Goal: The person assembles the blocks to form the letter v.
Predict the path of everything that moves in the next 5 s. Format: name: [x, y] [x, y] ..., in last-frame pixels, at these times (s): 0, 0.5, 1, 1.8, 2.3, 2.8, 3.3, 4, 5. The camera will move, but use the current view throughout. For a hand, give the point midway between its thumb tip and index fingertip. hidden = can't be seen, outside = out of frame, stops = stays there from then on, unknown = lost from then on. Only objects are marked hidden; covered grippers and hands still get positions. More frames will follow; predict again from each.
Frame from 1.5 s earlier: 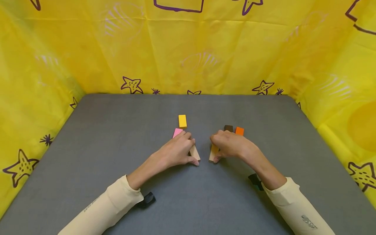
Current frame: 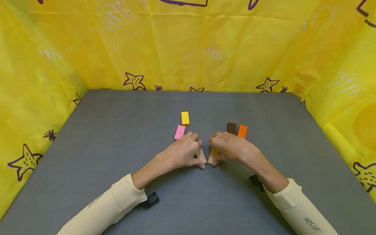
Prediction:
right hand: [212, 159] [212, 160] [212, 160] [213, 161] [215, 158] [220, 149] [231, 137] [234, 129] [231, 133]

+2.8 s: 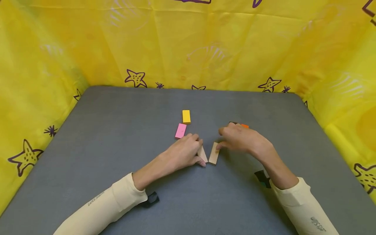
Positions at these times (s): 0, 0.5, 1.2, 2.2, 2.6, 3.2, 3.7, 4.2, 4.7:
right hand: [221, 148] [232, 136] [236, 128] [232, 132] [232, 134] [231, 133] [230, 131] stops

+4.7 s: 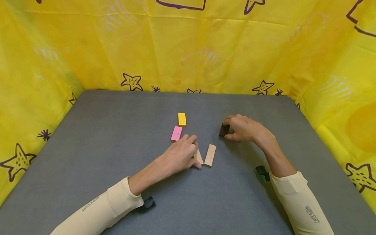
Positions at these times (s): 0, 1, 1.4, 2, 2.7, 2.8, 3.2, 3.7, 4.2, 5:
dark brown block: [224, 131] [221, 132] [219, 134] [218, 134] [215, 137] stops
right hand: [223, 132] [220, 134] [218, 135] [217, 136] [215, 138] [215, 138] stops

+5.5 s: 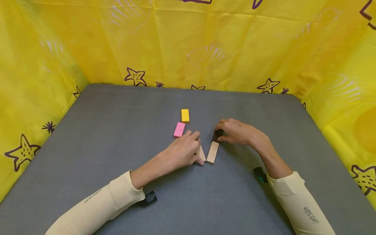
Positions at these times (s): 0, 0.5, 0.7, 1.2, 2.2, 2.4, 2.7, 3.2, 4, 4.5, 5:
right hand: [215, 137] [215, 140] [215, 140] [215, 141] [214, 136] [214, 135] [216, 135] [222, 132] [235, 131] stops

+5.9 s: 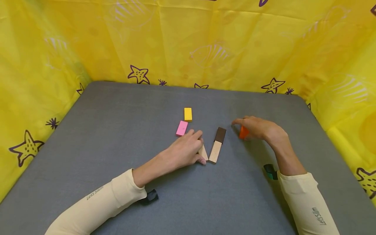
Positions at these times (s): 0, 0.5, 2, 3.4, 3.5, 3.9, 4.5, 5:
orange block: [244, 132] [243, 131] [238, 126] [230, 123] [229, 123] [227, 123] [225, 122] [223, 123]
right hand: [238, 132] [238, 129] [233, 128] [228, 126] [228, 126] [225, 126] [222, 124] [222, 125]

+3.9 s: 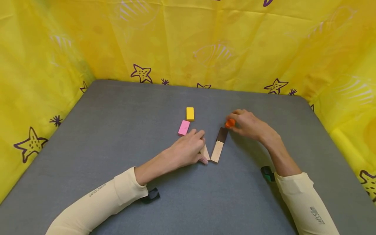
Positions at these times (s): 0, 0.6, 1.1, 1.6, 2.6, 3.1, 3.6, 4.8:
right hand: [228, 126] [225, 124] [224, 125] [223, 126] [219, 115] [224, 126] [223, 128] [224, 134]

